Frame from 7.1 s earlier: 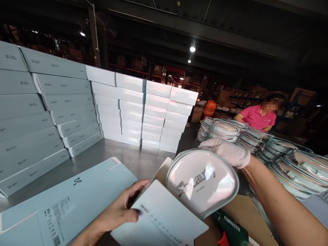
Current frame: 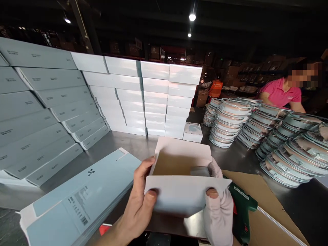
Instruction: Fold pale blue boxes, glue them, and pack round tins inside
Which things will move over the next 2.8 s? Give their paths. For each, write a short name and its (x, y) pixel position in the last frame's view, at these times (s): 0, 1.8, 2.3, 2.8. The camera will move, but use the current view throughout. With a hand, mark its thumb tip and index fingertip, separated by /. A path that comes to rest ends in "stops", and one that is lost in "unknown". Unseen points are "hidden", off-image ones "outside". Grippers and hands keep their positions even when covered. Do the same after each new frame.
pale blue cardboard box: (182, 184) (173, 207) (166, 217) (165, 224)
green hot glue gun: (242, 204) (219, 216) (252, 202) (246, 202)
left hand: (148, 188)/(156, 164) (169, 219)/(169, 198) (154, 219)/(155, 198) (149, 233)/(151, 208)
right hand: (208, 186)/(210, 157) (207, 233)/(205, 218) (243, 209)/(230, 211) (213, 232)/(217, 182)

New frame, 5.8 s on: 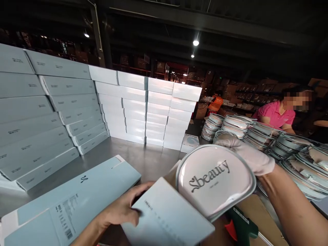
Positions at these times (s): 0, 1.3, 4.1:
pale blue cardboard box: (164, 219) (158, 213) (167, 206)
green hot glue gun: (242, 224) hidden (228, 222)
left hand: (138, 221)/(161, 185) (138, 221)/(146, 196) (151, 218)/(161, 195)

